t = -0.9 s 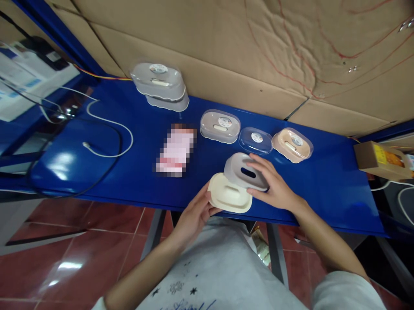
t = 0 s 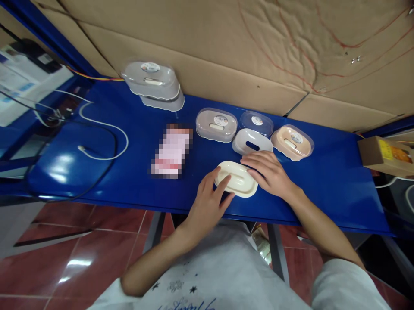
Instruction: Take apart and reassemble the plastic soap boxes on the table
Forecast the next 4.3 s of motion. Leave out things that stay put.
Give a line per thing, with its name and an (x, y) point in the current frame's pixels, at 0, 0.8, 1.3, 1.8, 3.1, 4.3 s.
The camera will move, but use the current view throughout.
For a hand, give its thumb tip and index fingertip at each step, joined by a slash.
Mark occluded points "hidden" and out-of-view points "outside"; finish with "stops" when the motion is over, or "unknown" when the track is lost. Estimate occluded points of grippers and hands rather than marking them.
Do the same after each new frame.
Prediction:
light gray slotted soap tray: (252, 143) (252, 143) (252, 143) (254, 142) (234, 179) (235, 183)
cream soap box base: (235, 179) (242, 174) (237, 176) (234, 176) (234, 179) (235, 184)
clear soap box lid with sticker: (256, 123) (256, 123) (256, 123) (256, 123) (256, 123) (237, 180)
left hand: (234, 194)/(234, 179) (224, 182)/(228, 174) (210, 170)/(216, 161) (213, 166)/(228, 167) (214, 170)/(222, 168) (214, 168)/(234, 168)
right hand: (249, 173)/(239, 163) (282, 150)/(269, 145) (234, 196)/(224, 191) (253, 158)/(249, 148) (258, 151)/(257, 130) (244, 203)/(235, 176)

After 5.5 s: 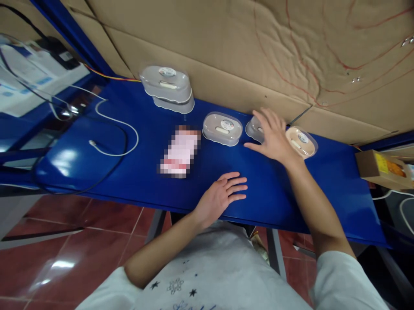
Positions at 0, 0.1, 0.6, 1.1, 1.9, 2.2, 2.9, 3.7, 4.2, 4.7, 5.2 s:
taupe slotted soap tray: (223, 129) (223, 129) (223, 176) (218, 180) (220, 183) (222, 169) (225, 143) (227, 143) (231, 150) (221, 176) (218, 176)
cream soap box base: (222, 131) (222, 131) (224, 177) (219, 180) (221, 183) (219, 187) (222, 182) (215, 188) (220, 181) (221, 177) (220, 177)
clear soap box lid with sticker: (223, 125) (223, 125) (225, 170) (224, 166) (228, 121) stops
left hand: (228, 176)/(240, 175) (227, 176)/(239, 173) (199, 168)/(222, 165) (195, 171)/(217, 166) (197, 175)/(219, 170) (195, 176)/(217, 170) (217, 187)/(207, 160) (193, 177)/(205, 169) (198, 169)/(218, 165) (199, 168)/(220, 166) (199, 170)/(213, 167)
right hand: (244, 146)/(253, 112) (230, 148)/(236, 111) (235, 198)/(230, 158) (234, 190)/(225, 158) (222, 202)/(210, 163) (230, 182)/(219, 159) (237, 163)/(228, 148) (233, 209)/(228, 190) (244, 168)/(238, 157) (235, 196)/(229, 188) (234, 204)/(227, 190)

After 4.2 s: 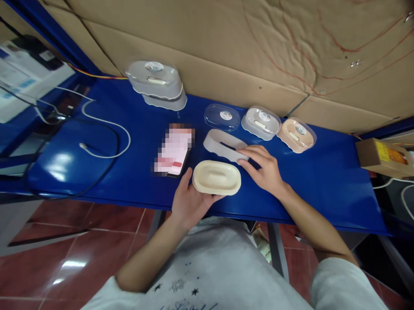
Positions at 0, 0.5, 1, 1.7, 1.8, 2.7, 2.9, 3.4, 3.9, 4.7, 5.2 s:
light gray slotted soap tray: (261, 124) (261, 124) (261, 124) (261, 124) (261, 124) (261, 124) (261, 124) (261, 124) (255, 123) (234, 185) (228, 180)
cream soap box base: (261, 126) (261, 126) (261, 126) (261, 126) (261, 126) (261, 126) (261, 126) (261, 126) (257, 125) (234, 184) (231, 181)
clear soap box lid with sticker: (263, 119) (263, 119) (263, 119) (263, 119) (263, 119) (263, 119) (263, 119) (263, 119) (256, 119) (259, 141) (256, 125)
taupe slotted soap tray: (225, 146) (216, 173) (213, 174) (220, 176) (221, 176) (218, 176) (217, 176) (216, 132) (218, 125) stops
cream soap box base: (217, 178) (217, 174) (215, 174) (220, 176) (221, 176) (218, 176) (217, 176) (217, 133) (218, 127) stops
clear soap box lid with sticker: (222, 116) (222, 116) (222, 116) (220, 140) (222, 142) (219, 173) (219, 172) (217, 128) (218, 121) stops
left hand: (193, 167)/(213, 162) (193, 167)/(216, 163) (193, 169)/(208, 165) (200, 168)/(216, 162) (201, 168)/(217, 163) (196, 166)/(219, 165) (195, 167)/(217, 164) (202, 169)/(213, 158) (206, 171)/(220, 162) (214, 170)/(230, 169) (211, 168)/(226, 165)
right hand: (239, 164)/(233, 153) (231, 192)/(225, 185) (231, 201)/(223, 188) (221, 154)/(223, 127) (223, 157)/(223, 132) (219, 199)/(223, 161) (221, 198)/(223, 160) (216, 148)/(222, 119) (252, 134)/(261, 111) (253, 154)/(261, 132) (231, 201)/(226, 164)

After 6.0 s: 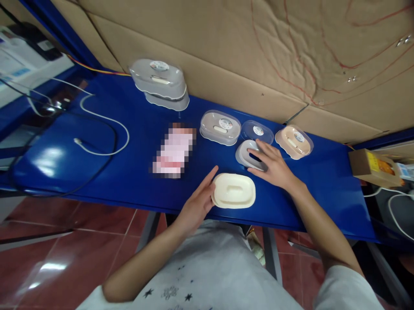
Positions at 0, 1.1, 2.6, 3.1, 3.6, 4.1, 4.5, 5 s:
light gray slotted soap tray: (251, 156) (258, 148) (231, 176) (227, 176) (223, 176) (231, 178) stops
cream soap box base: (234, 190) (253, 170) (233, 176) (228, 176) (222, 176) (231, 178) stops
clear soap box lid with sticker: (257, 133) (257, 133) (257, 133) (257, 133) (257, 133) (254, 142) (245, 159) (229, 175)
left hand: (215, 179)/(215, 167) (206, 181)/(205, 210) (206, 168)/(228, 170) (205, 168)/(221, 167) (205, 170)/(217, 167) (210, 172)/(222, 168) (210, 168)/(229, 167) (206, 167)/(230, 167)
right hand: (249, 168)/(248, 150) (259, 181)/(262, 185) (239, 196)/(234, 191) (238, 196)/(231, 191) (236, 200)/(228, 184) (249, 158)/(255, 138) (250, 176)/(250, 151) (237, 198)/(230, 176)

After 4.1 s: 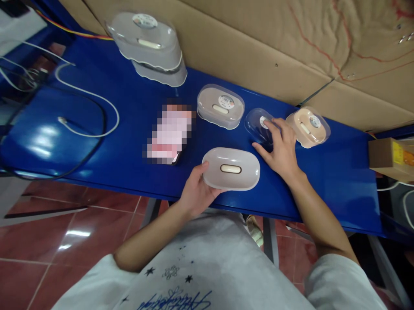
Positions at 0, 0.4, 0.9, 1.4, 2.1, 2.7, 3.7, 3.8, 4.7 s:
light gray slotted soap tray: (231, 169) (231, 169) (229, 170) (226, 170) (261, 115) (272, 105) stops
cream soap box base: (231, 170) (229, 171) (229, 171) (226, 172) (263, 115) (273, 109) (273, 109) (273, 109) (246, 196)
clear soap box lid with sticker: (261, 126) (250, 145) (230, 164) (228, 164) (263, 110) (274, 100) stops
peach slotted soap tray: (309, 128) (309, 128) (309, 128) (309, 128) (309, 128) (300, 147) (234, 179) (233, 179) (247, 152)
clear soap box lid with sticker: (311, 124) (311, 124) (311, 124) (311, 124) (311, 124) (311, 144) (268, 130) stops
cream soap box base: (305, 129) (305, 129) (305, 129) (305, 129) (305, 129) (291, 145) (234, 179) (234, 180) hidden
left hand: (209, 160)/(223, 156) (208, 155)/(231, 154) (204, 154)/(231, 154) (202, 153)/(229, 154) (217, 162)/(231, 158) (223, 167)/(237, 161) (211, 165)/(228, 164) (209, 164)/(230, 164) (224, 187)/(228, 166)
right hand: (254, 145)/(263, 122) (253, 165)/(256, 137) (239, 189)/(231, 165) (235, 191)/(230, 165) (262, 136)/(267, 109) (291, 155)/(311, 129) (239, 196)/(235, 154) (235, 208)/(228, 168) (246, 173)/(243, 146)

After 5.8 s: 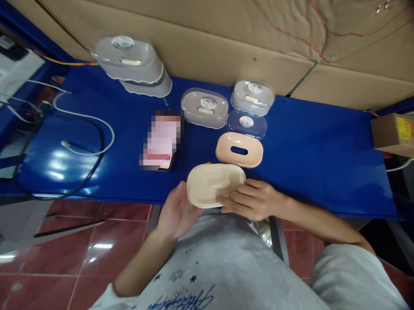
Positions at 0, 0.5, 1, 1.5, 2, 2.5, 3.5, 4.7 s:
cream soap box base: (216, 185) (213, 182) (217, 170) (223, 170) (215, 168) (213, 171) (214, 171) (264, 136)
peach slotted soap tray: (239, 151) (232, 152) (219, 168) (226, 169) (219, 165) (219, 167) (221, 168) (264, 135)
clear soap box lid with sticker: (246, 124) (246, 124) (246, 124) (243, 126) (214, 160) (216, 165) (217, 165) (265, 130)
left hand: (186, 175)/(210, 171) (188, 175)/(203, 168) (197, 165)/(213, 160) (204, 162)/(218, 158) (194, 158)/(218, 155) (194, 162)/(216, 157) (198, 159)/(219, 157) (209, 168)/(222, 164)
right hand: (226, 213)/(218, 206) (237, 172)/(227, 160) (232, 190)/(221, 171) (250, 142)/(249, 125) (238, 177)/(228, 168) (233, 187)/(225, 182) (228, 189)/(220, 171) (265, 152)/(264, 130)

